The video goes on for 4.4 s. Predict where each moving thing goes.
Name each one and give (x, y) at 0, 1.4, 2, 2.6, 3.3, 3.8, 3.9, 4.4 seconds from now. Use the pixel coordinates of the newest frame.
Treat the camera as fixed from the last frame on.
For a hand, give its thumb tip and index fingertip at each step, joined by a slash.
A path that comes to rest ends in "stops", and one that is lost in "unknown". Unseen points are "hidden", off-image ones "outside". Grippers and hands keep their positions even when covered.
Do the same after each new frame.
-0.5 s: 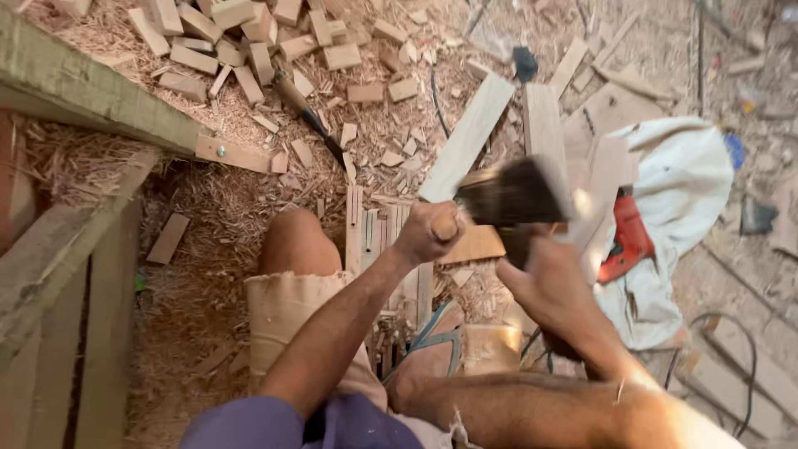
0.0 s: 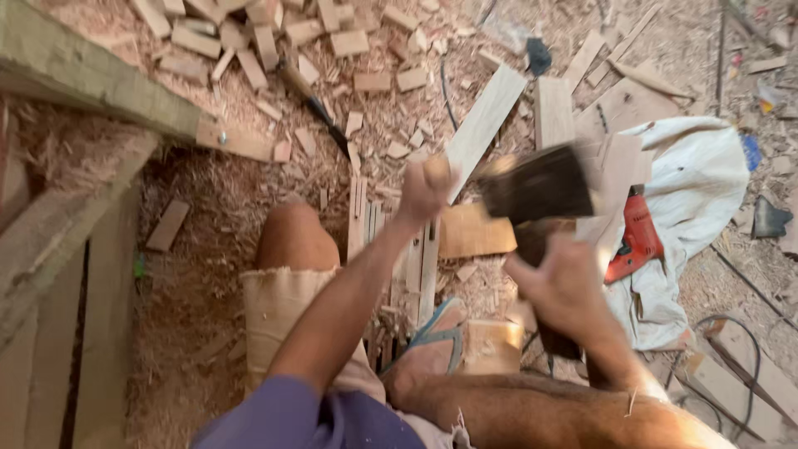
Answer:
wooden-handled hatchet: (539, 220) (498, 185) (505, 144) (522, 182) (496, 330) (487, 344) stops
chisel with round wooden handle: (434, 175) (424, 172) (419, 163) (431, 175) (382, 145) (426, 144) (408, 156) (407, 191)
left hand: (459, 174)/(452, 186) (444, 161)/(445, 165) (444, 154)/(442, 166) (445, 171)/(444, 185) (452, 143)/(446, 164) (446, 136)/(440, 157) (441, 144)/(437, 163) (435, 170)/(429, 191)
right hand: (516, 255)/(529, 256) (497, 216)/(510, 198) (496, 174)/(510, 164) (501, 213)/(501, 201) (482, 340)/(486, 348) (472, 353)/(475, 356) stops

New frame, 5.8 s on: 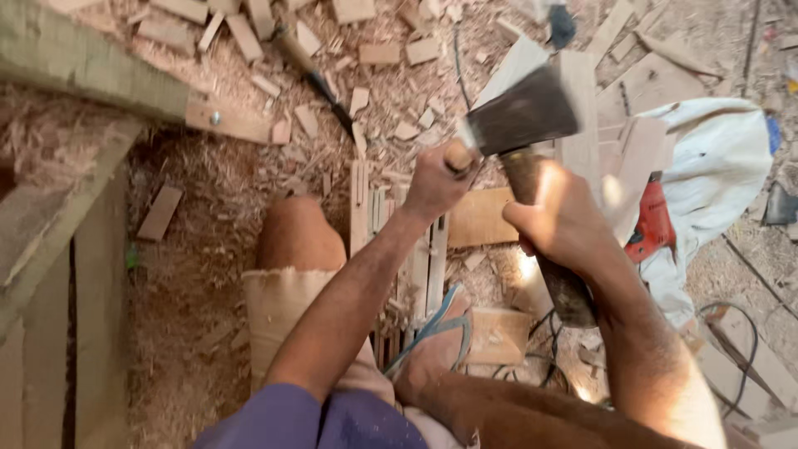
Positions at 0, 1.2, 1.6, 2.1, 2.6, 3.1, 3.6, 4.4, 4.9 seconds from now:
wooden-handled hatchet: (524, 168) (684, 116) (591, 136) (555, 87) (540, 82) (515, 106) (607, 65) (595, 153) (572, 158)
chisel with round wooden handle: (455, 162) (446, 133) (426, 132) (425, 139) (427, 144) (431, 147) (429, 137) (433, 177) (400, 181)
left hand: (487, 150)/(474, 158) (475, 138)/(466, 153) (452, 121)/(451, 132) (450, 124)/(447, 135) (448, 123)/(445, 136) (442, 118)/(442, 128) (444, 108)/(440, 118) (455, 157)/(444, 180) (439, 159)/(436, 181)
right hand: (518, 210)/(533, 203) (590, 143)/(616, 140) (559, 169)/(578, 155) (529, 125)/(541, 117) (522, 123)/(536, 114) (511, 145)/(521, 129) (566, 84)/(580, 77) (564, 168)/(566, 165) (544, 183)/(550, 177)

